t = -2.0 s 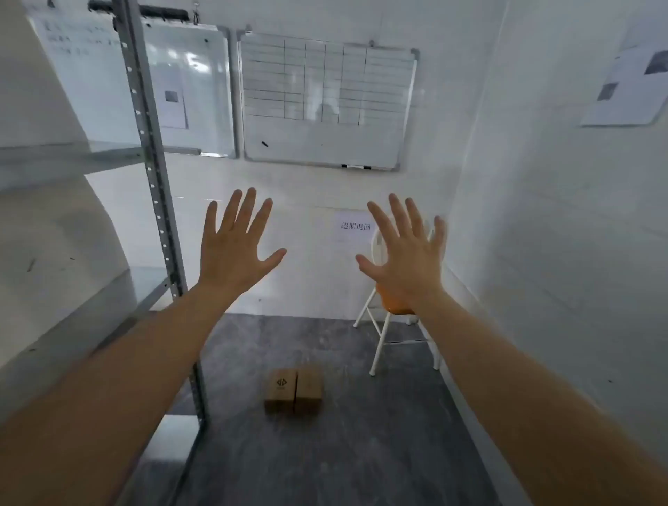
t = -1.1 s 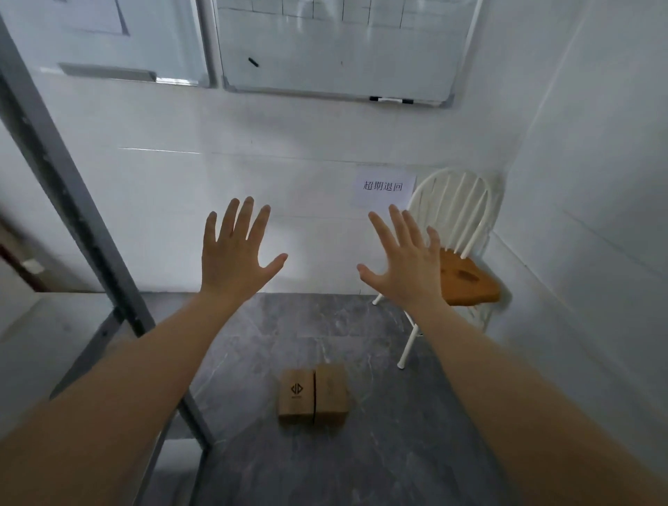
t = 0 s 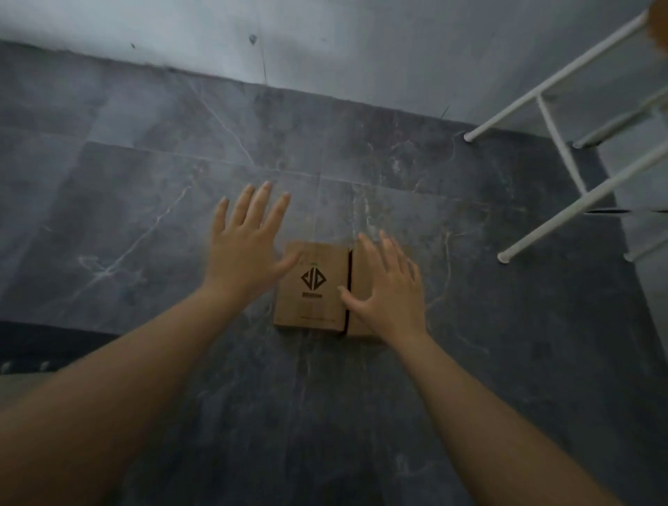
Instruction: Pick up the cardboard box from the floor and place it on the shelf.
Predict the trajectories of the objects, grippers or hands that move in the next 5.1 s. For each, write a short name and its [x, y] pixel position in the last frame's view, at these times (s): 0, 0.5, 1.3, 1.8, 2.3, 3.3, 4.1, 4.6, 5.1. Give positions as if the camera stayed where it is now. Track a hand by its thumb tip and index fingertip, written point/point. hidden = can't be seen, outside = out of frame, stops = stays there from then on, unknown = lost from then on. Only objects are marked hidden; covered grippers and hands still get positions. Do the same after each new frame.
cardboard box with black diamond logo: [312, 287] [313, 285] [295, 206] hidden hidden hidden hidden hidden hidden
left hand: [299, 247]/[282, 196] [309, 281]/[293, 249] [272, 191]/[260, 187] unknown
right hand: [340, 284]/[363, 230] [310, 288]/[325, 259] [306, 206]/[362, 165] unknown

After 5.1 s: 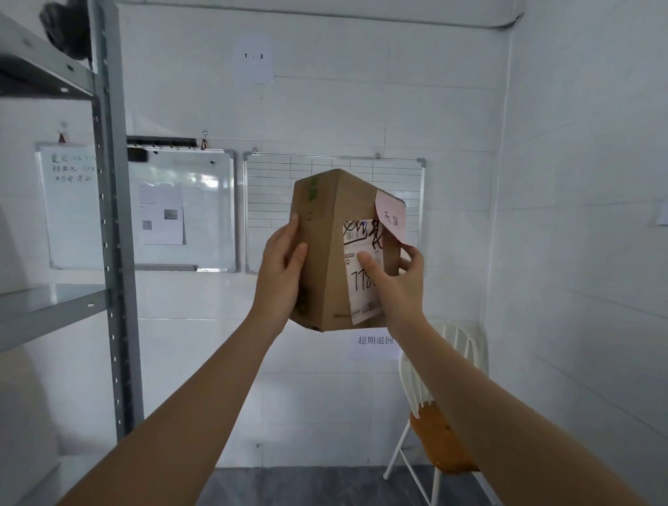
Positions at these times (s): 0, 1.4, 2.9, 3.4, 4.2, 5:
cardboard box with black diamond logo: [342, 250] [215, 257] hidden hidden hidden hidden
left hand: [305, 236]/[296, 211] [161, 245]/[151, 223] unknown
right hand: [362, 254]/[396, 240] [248, 252]/[263, 222] unknown

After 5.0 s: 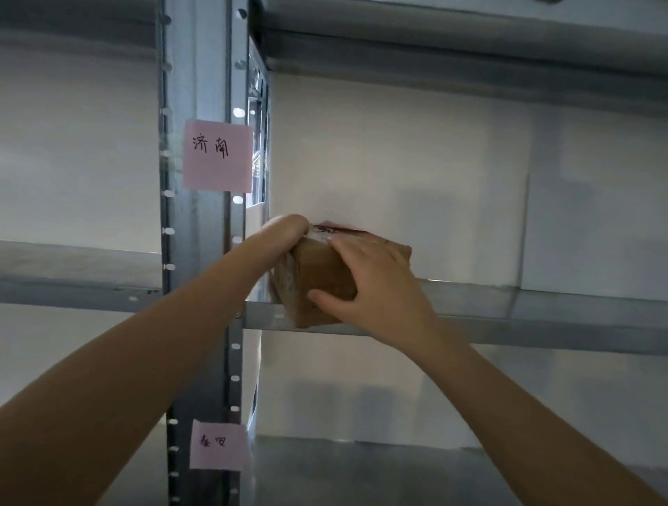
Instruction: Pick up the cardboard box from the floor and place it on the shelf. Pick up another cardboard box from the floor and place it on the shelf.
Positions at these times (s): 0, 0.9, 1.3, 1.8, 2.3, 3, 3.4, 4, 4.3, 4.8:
cardboard box with black diamond logo: [334, 274] [344, 261] [348, 266] [348, 266] hidden hidden hidden hidden hidden hidden
left hand: [301, 230]/[305, 241] [322, 265]/[313, 224] [355, 236]/[336, 192] [572, 282]/[537, 221] outside outside outside outside outside outside
right hand: [305, 289]/[319, 245] [375, 262]/[387, 230] [405, 255]/[424, 204] outside outside unknown

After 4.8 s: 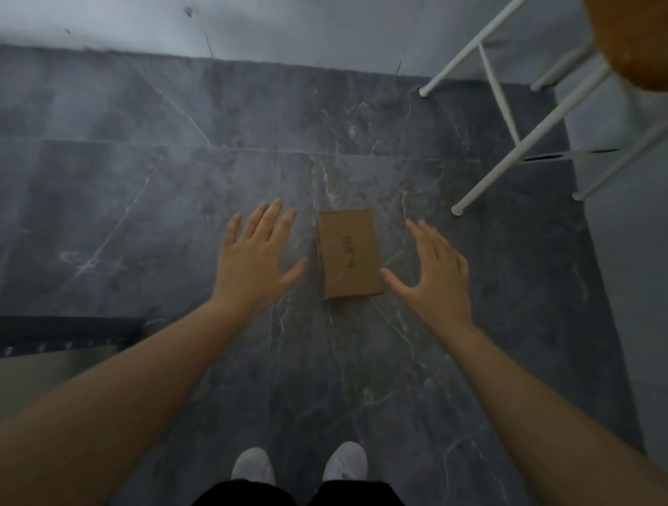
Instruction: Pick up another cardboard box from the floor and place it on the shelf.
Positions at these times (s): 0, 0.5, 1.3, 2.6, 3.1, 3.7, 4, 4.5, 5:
cardboard box with green characters: [349, 255] [349, 253] outside hidden hidden hidden hidden hidden hidden
left hand: [304, 258]/[288, 213] [348, 244]/[330, 238] unknown
right hand: [383, 268]/[411, 219] [357, 253]/[365, 245] unknown

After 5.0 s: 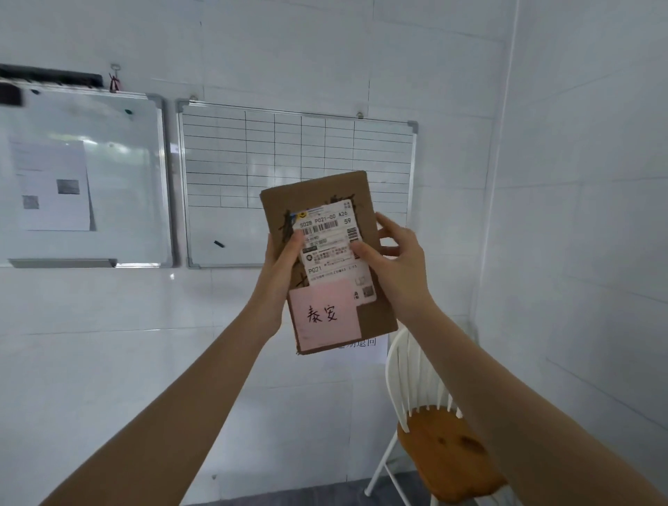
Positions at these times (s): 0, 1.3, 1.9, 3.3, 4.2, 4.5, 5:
cardboard box with green characters: [328, 262] [189, 275] hidden hidden hidden hidden hidden
left hand: [304, 234]/[301, 228] [134, 237]/[149, 232] unknown
right hand: [355, 237]/[378, 207] [223, 247]/[231, 212] unknown

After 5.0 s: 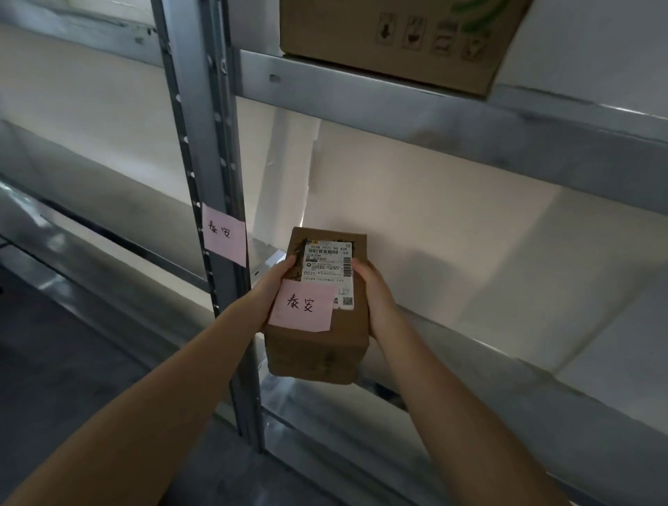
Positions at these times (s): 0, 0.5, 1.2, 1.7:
cardboard box with green characters: [318, 303] [322, 295] [336, 298] [345, 289]
left hand: [296, 259]/[308, 273] [294, 251]/[306, 266] [311, 262]/[308, 241] [308, 281]/[306, 251]
right hand: [348, 261]/[344, 260] [343, 253]/[337, 258] [283, 338]/[298, 303] [378, 311]/[379, 274]

